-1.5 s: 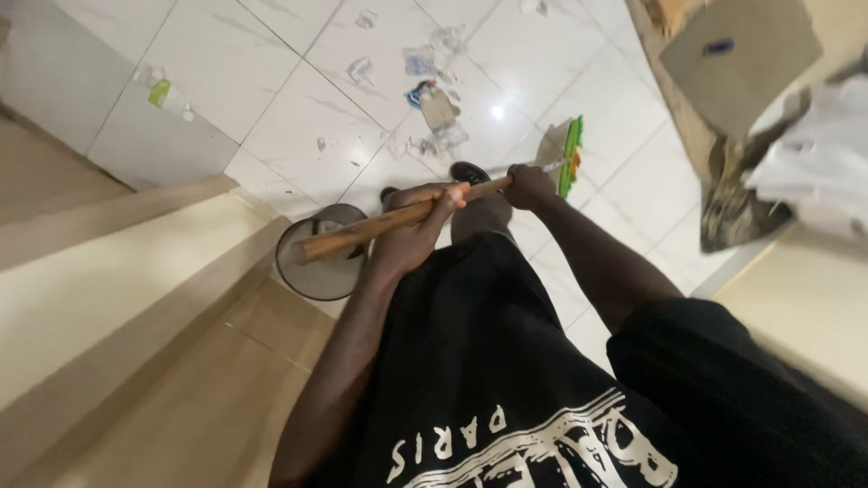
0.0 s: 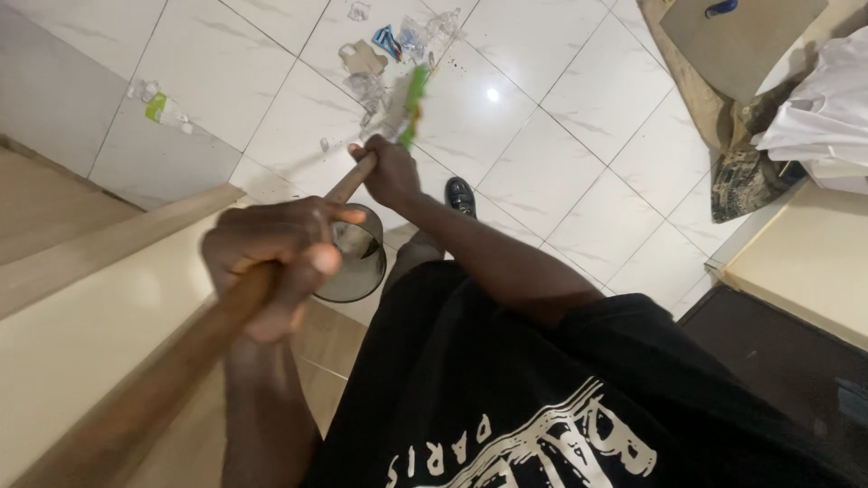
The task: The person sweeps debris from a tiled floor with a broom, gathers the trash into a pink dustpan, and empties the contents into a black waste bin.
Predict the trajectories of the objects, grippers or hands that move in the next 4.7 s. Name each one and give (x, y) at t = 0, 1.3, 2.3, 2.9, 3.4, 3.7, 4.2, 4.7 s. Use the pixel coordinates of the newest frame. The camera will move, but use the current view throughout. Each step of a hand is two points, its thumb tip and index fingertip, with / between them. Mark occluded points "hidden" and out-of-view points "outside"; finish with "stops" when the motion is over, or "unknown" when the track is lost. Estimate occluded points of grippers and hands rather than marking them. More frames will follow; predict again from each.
green broom with wooden handle: (358, 174) (500, 78) outside (565, 8) (451, 0) (474, 9) (353, 39) (422, 36)
pile of paper and plastic scraps: (384, 65) (392, 41) (392, 41) (392, 41) outside outside outside (354, 48)
left hand: (331, 245)/(302, 278) (464, 80)/(473, 116) outside outside outside outside/(467, 2) outside/(346, 44) outside/(407, 27)
right hand: (352, 146)/(366, 155) (496, 91)/(507, 85) outside (527, 36)/(540, 36) (424, 42)/(441, 46) (467, 35)/(486, 34) (352, 69)/(363, 72) (427, 56)/(442, 55)

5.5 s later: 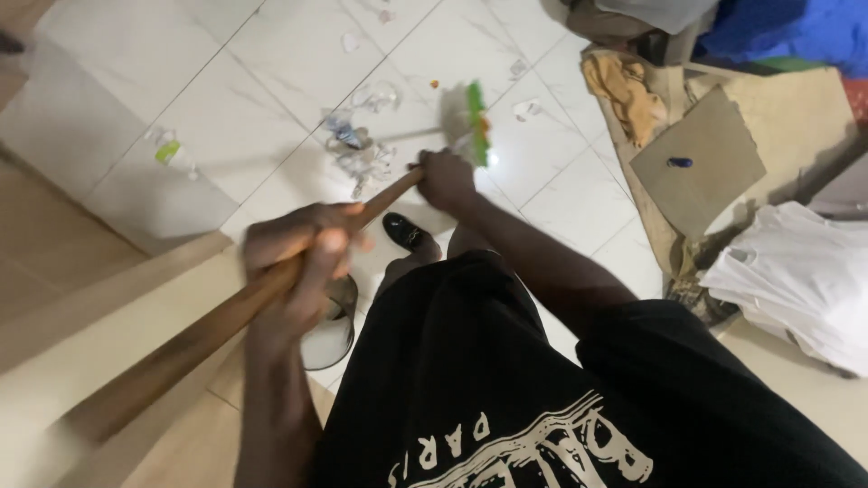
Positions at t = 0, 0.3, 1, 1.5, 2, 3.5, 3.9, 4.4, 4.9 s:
green broom with wooden handle: (401, 186) (511, 137) (537, 72) (553, 48) (529, 81) (361, 128) outside outside outside
pile of paper and plastic scraps: (357, 142) (357, 142) (357, 142) (357, 142) (357, 142) (334, 70) (355, 129) stops
left hand: (340, 231)/(341, 270) (487, 158)/(485, 177) (685, 1)/(621, 59) (659, 10)/(612, 65) (561, 84)/(563, 101) (355, 122)/(345, 188) outside outside outside
right hand: (410, 169)/(424, 169) (510, 131)/(525, 136) (481, 96)/(491, 109) (509, 57)/(522, 61) (504, 84)/(519, 78) (365, 139)/(366, 136) outside outside outside

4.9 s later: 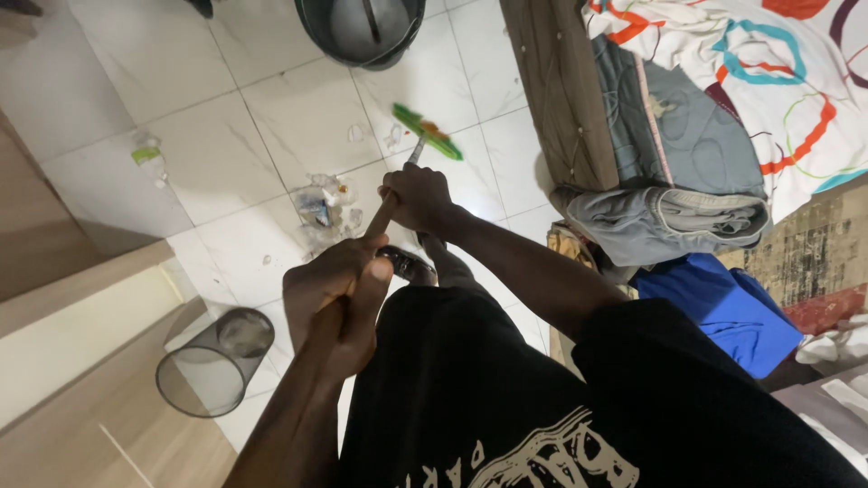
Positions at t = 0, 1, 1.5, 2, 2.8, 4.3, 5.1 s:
green broom with wooden handle: (385, 213) (434, 186) (393, 214) (364, 253) (295, 315) (220, 475) (225, 463)
pile of paper and plastic scraps: (325, 213) (325, 213) (325, 213) (325, 213) (325, 213) (157, 437) (160, 431)
left hand: (384, 257)/(359, 298) (432, 232)/(433, 239) (353, 272)/(362, 281) (328, 315)/(346, 323) (247, 420)/(268, 433) outside outside
right hand: (382, 195)/(392, 197) (435, 162)/(440, 162) (404, 182)/(415, 184) (380, 216)/(390, 214) (318, 261)/(326, 256) (261, 398)/(269, 395) (270, 388)/(270, 385)

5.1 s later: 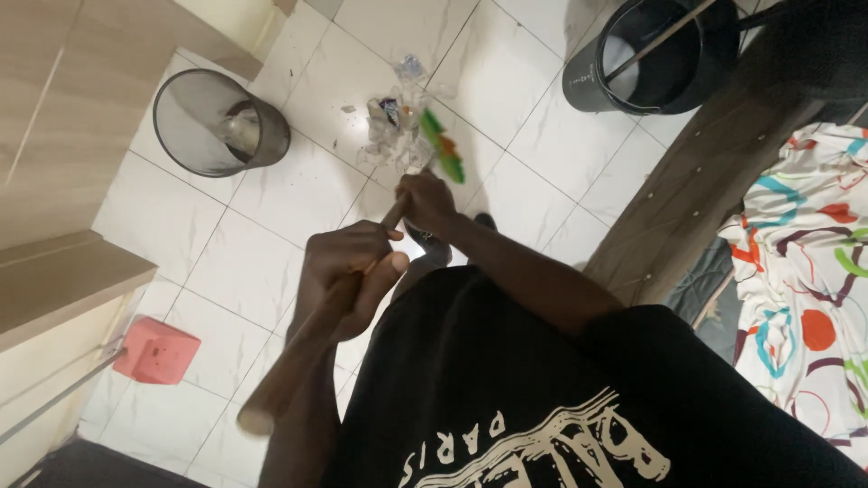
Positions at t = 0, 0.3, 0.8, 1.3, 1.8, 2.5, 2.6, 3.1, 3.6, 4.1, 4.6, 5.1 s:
green broom with wooden handle: (397, 211) (411, 190) (557, 29) (614, 3) (564, 22) (486, 149) (486, 151) (485, 164) (446, 132) outside outside outside
pile of paper and plastic scraps: (393, 129) (398, 124) (398, 124) (398, 124) (398, 124) (451, 78) (449, 82) (389, 126) stops
left hand: (406, 254)/(374, 284) (411, 240)/(380, 271) (589, 26)/(571, 77) outside outside/(666, 23) (562, 136)/(544, 192) (578, 149)/(556, 201) (536, 185)/(524, 232) (502, 168)/(496, 222) outside outside outside
right hand: (398, 199)/(401, 197) (410, 177)/(415, 176) (535, 32)/(541, 34) (578, 16)/(588, 21) (509, 56)/(512, 59) (453, 145)/(461, 147) (449, 148)/(456, 149) (465, 154)/(468, 156) (429, 117)/(430, 114) outside outside outside

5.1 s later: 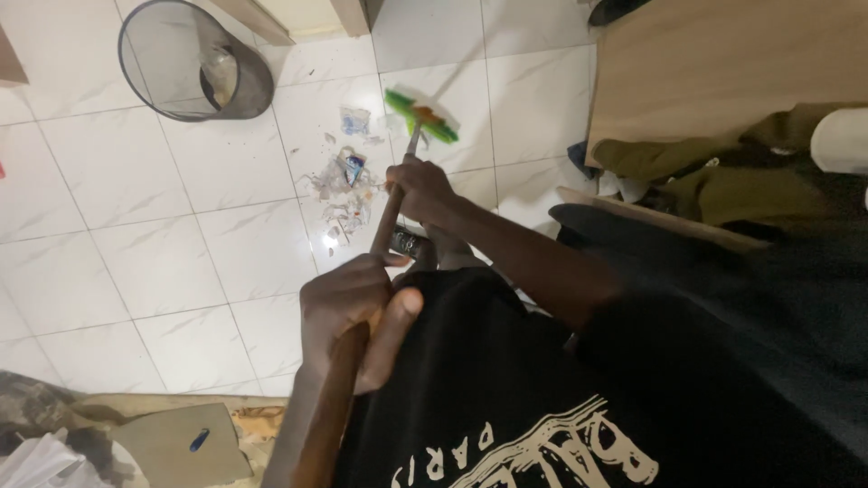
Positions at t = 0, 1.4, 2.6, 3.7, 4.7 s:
green broom with wooden handle: (392, 207) (334, 266) (299, 286) (295, 292) (272, 340)
pile of paper and plastic scraps: (347, 180) (347, 180) (243, 270) (243, 315) (243, 315)
clear plastic bottle with green label: (411, 127) (379, 145) stops
left hand: (415, 289)/(376, 337) (340, 371)/(313, 415) (279, 382)/(289, 425) (246, 428)/(276, 434) (279, 476)/outside
right hand: (392, 195)/(394, 191) (352, 223)/(348, 216) (326, 242)/(324, 239) (327, 239)/(323, 232) (298, 279)/(293, 275)

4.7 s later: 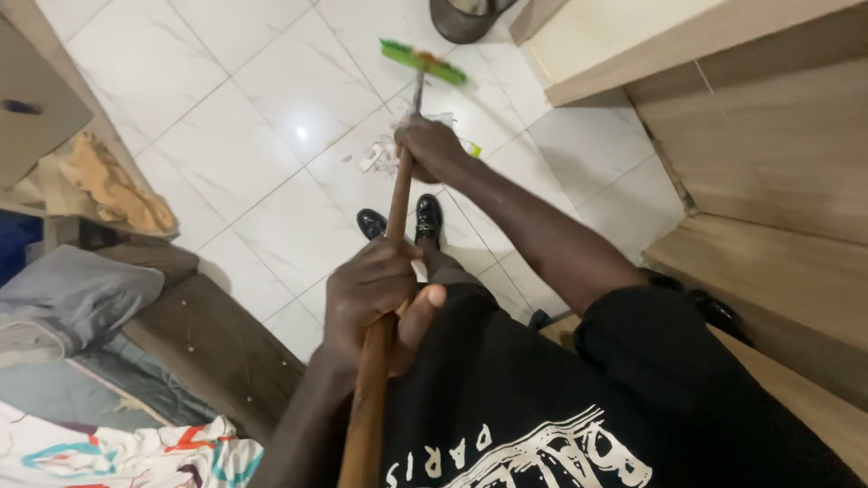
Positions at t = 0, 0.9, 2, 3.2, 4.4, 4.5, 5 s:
green broom with wooden handle: (403, 179) (299, 194) (339, 215) (387, 229) (420, 204) (395, 208) (342, 225)
pile of paper and plastic scraps: (391, 149) (368, 135) (386, 151) (386, 151) (386, 151) (386, 151) (361, 166)
clear plastic bottle with green label: (473, 149) (473, 149) (473, 149) (473, 149) (473, 149) (473, 149) (425, 157)
left hand: (436, 284)/(400, 320) (246, 252)/(233, 294) (254, 303)/(234, 337) (309, 271)/(291, 306) (383, 269)/(366, 293) (346, 282)/(339, 305) (255, 305)/(259, 337)
right hand: (404, 161)/(407, 154) (331, 177)/(331, 172) (373, 181)/(379, 181) (401, 211)/(415, 222) (439, 176)/(443, 174) (414, 188)/(415, 182) (374, 201)/(376, 197)

